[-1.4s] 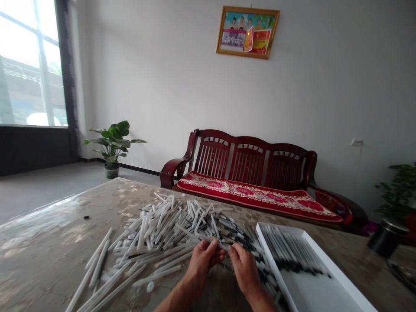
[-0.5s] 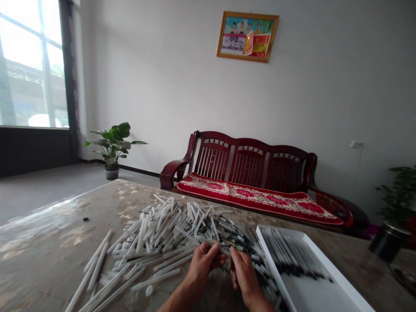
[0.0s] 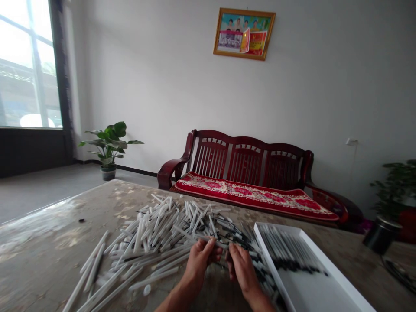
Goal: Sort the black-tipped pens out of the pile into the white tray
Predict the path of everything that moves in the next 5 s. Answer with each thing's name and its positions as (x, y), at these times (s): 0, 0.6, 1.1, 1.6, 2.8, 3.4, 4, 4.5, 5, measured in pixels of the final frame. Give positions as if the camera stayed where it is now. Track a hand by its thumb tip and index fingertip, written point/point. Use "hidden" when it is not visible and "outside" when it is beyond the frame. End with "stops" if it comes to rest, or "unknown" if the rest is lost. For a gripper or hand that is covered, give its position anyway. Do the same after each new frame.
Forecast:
translucent white pen: (220, 245) (204, 239) (208, 240) (210, 242) (220, 244) (221, 247) (224, 241) (213, 231) (285, 239)
small pen cap: hidden (233, 254) (226, 248) (225, 248) hidden hidden hidden hidden hidden
left hand: (215, 239)/(213, 241) (207, 234)/(204, 239) (211, 236)/(207, 241) (211, 236)/(208, 241) (216, 249)/(218, 251) (216, 252)/(217, 254) (214, 247)/(217, 250) (216, 239)/(221, 241) (208, 235)/(207, 233)
right hand: (230, 242)/(228, 259) (240, 263)/(236, 262) (231, 251)/(224, 247) (231, 250)/(224, 248) (236, 243)/(230, 240) (235, 249)/(226, 246) (228, 247)/(226, 237) (218, 262)/(213, 263) (294, 249)/(289, 250)

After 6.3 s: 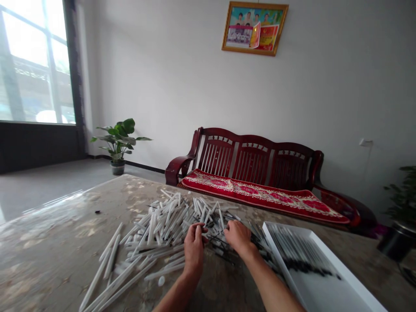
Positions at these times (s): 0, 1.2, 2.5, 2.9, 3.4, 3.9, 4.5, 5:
translucent white pen barrel: (200, 229) (207, 237) (206, 230) (220, 240) (222, 243) (227, 248) (216, 237) (215, 237)
left hand: (201, 224)/(203, 225) (212, 226)/(211, 230) (209, 228)/(207, 230) (222, 233)/(217, 234) (231, 243)/(229, 246) (234, 245)/(231, 249) (220, 235)/(218, 237) (219, 235)/(217, 236)
right hand: (227, 229)/(227, 229) (237, 232)/(236, 231) (236, 241)/(230, 241) (235, 244)/(228, 241) (241, 231)/(236, 225) (273, 280)/(263, 275) (239, 243)/(235, 242) (234, 241)/(232, 239)

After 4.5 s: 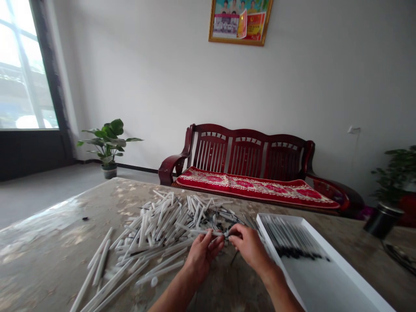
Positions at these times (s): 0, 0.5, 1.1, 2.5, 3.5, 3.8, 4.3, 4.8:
small black pen cap: hidden hidden hidden hidden (227, 241) (226, 238) (234, 228) (228, 232)
left hand: (213, 230)/(211, 233) (212, 231)/(211, 232) (215, 229)/(211, 233) (217, 232)/(214, 234) (211, 226)/(207, 231) (208, 228)/(205, 231) stops
right hand: (232, 237)/(228, 236) (227, 236)/(225, 233) (227, 238)/(224, 236) (225, 231)/(222, 246) (228, 245)/(225, 244) (231, 243)/(224, 240) (228, 228)/(229, 229) (225, 234)/(223, 232)

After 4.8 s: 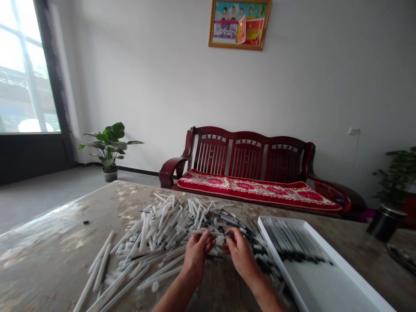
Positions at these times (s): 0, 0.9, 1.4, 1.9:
translucent white pen barrel: (207, 233) (212, 234) (233, 227) (274, 220)
left hand: (210, 230)/(205, 232) (217, 234)/(213, 234) (225, 240)/(220, 237) (223, 243)/(219, 242)
right hand: (226, 237)/(224, 235) (226, 234)/(225, 233) (240, 222)/(239, 225) (269, 220)/(272, 226)

